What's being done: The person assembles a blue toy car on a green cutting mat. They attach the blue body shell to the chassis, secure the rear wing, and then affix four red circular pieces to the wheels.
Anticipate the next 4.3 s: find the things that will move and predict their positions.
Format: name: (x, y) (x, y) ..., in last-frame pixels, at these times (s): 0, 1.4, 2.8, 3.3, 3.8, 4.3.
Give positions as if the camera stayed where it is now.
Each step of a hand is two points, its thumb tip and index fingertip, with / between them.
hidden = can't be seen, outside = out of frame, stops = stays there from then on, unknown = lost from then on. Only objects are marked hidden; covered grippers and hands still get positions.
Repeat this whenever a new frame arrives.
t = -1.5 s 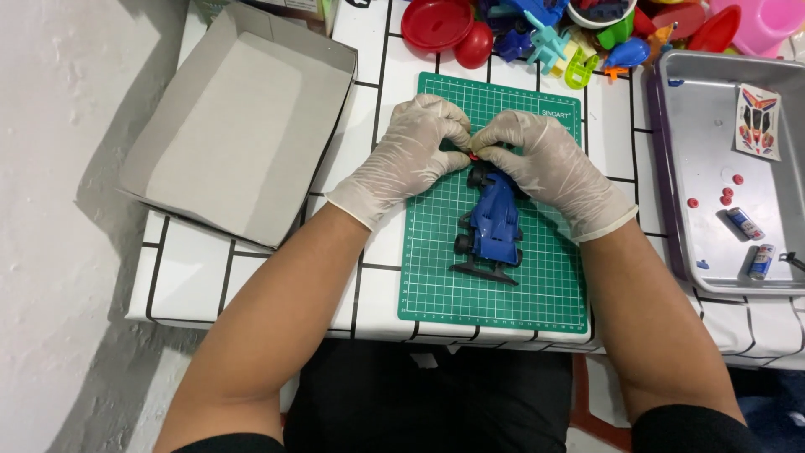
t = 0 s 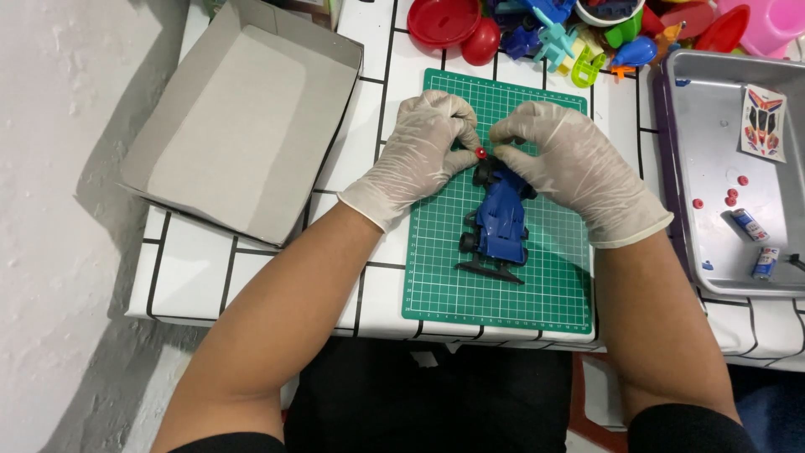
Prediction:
left hand: (477, 162)/(468, 156) (480, 114)/(473, 109) (473, 159)/(472, 149) (475, 161)/(466, 153) stops
right hand: (499, 147)/(488, 142) (609, 261)/(611, 255) (494, 155)/(489, 149) (484, 152)/(482, 150) (485, 151)/(489, 151) (480, 154)/(491, 153)

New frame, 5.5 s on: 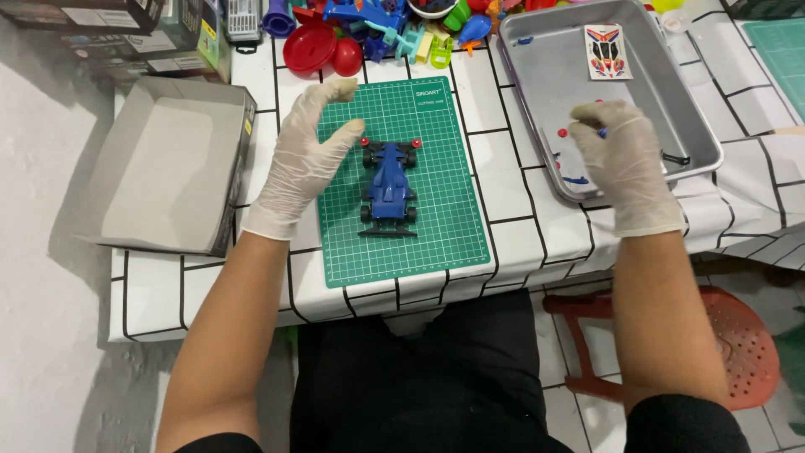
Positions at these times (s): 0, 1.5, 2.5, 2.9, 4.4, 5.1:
small red round roller: hidden (483, 198) (439, 244) (448, 231) (414, 233) (417, 234)
left hand: (361, 121)/(355, 84) (483, 201)/(484, 195) (442, 246)/(443, 245) (377, 243)/(358, 216) (399, 235)/(390, 199) (400, 234)/(389, 200)
right hand: (566, 130)/(567, 117) (475, 208)/(482, 193) (435, 253)/(435, 237) (443, 239)/(445, 225) (415, 239)/(411, 228) (419, 239)/(414, 230)

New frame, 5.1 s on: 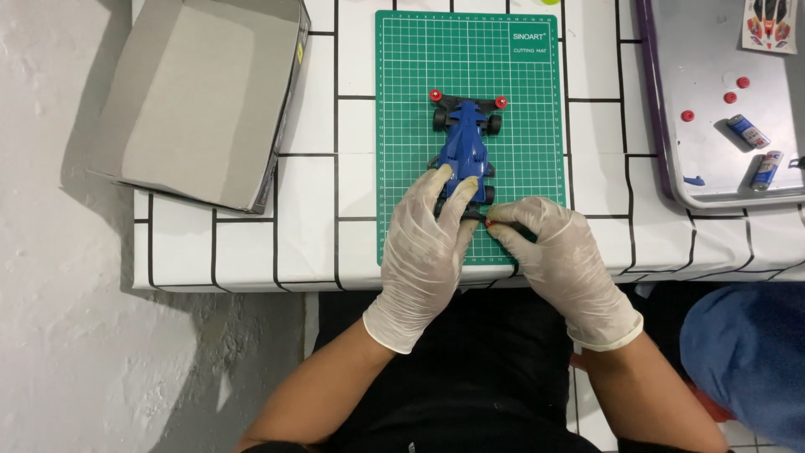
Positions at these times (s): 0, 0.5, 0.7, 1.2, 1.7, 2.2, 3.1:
left hand: (471, 221)/(470, 182) (472, 221)/(470, 183) (475, 220)/(472, 182) (475, 221)/(473, 181) (473, 220)/(473, 177) (485, 219)/(467, 177) (490, 224)/(471, 186)
right hand: (491, 229)/(487, 217) (489, 233)/(495, 209) (489, 234)/(498, 223) (493, 240)/(505, 220) (483, 234)/(496, 213) (754, 377)/(657, 335) (784, 166)/(773, 167)

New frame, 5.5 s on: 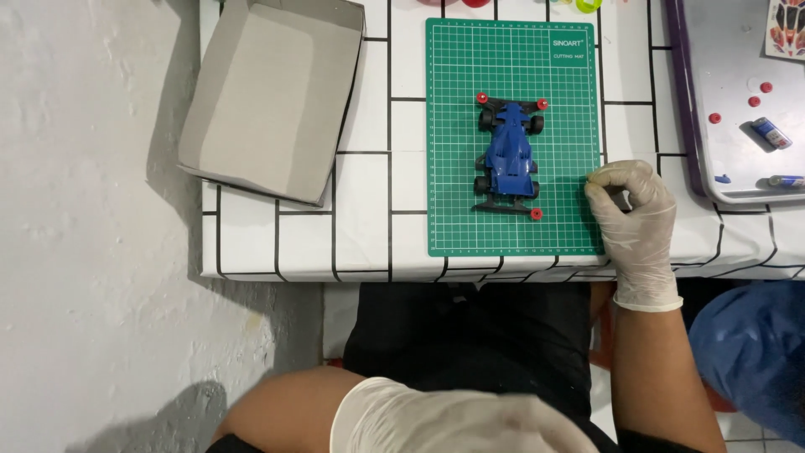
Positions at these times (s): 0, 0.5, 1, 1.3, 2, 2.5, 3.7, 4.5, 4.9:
tiny metal screw: hidden (574, 200) (595, 203) (594, 216) (562, 221) (541, 205) hidden hidden hidden
left hand: outside (573, 215)/(571, 193) (608, 206)/(610, 207) (593, 215)/(600, 219) (550, 231)/(560, 227) (500, 219)/(533, 214) (500, 227)/(531, 215) (502, 226)/(526, 210) (500, 224)/(525, 208)
right hand: (588, 183)/(591, 185) (572, 195)/(581, 197) (599, 197)/(604, 199) (594, 217)/(598, 208) (562, 229)/(567, 224) (543, 206)/(544, 205) (532, 227)/(547, 220) (537, 215)/(547, 222) (536, 225)/(555, 220)

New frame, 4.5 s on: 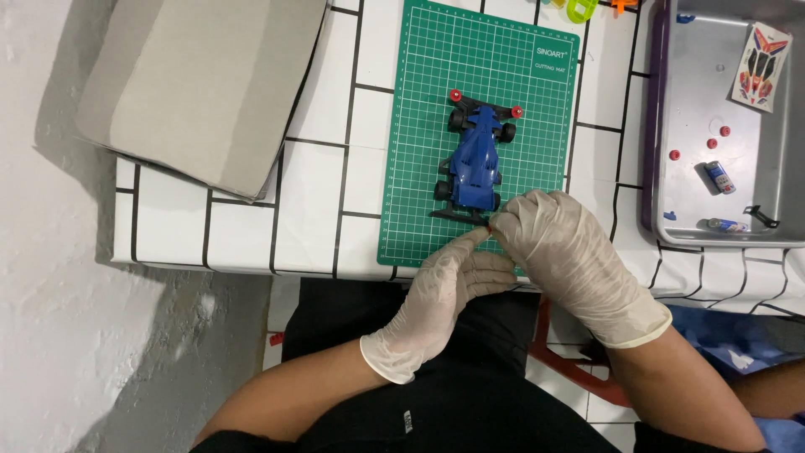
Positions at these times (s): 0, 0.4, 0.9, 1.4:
right hand: (501, 234)/(510, 240) (498, 241)/(518, 238) (500, 232)/(516, 233) (506, 204)/(520, 226)

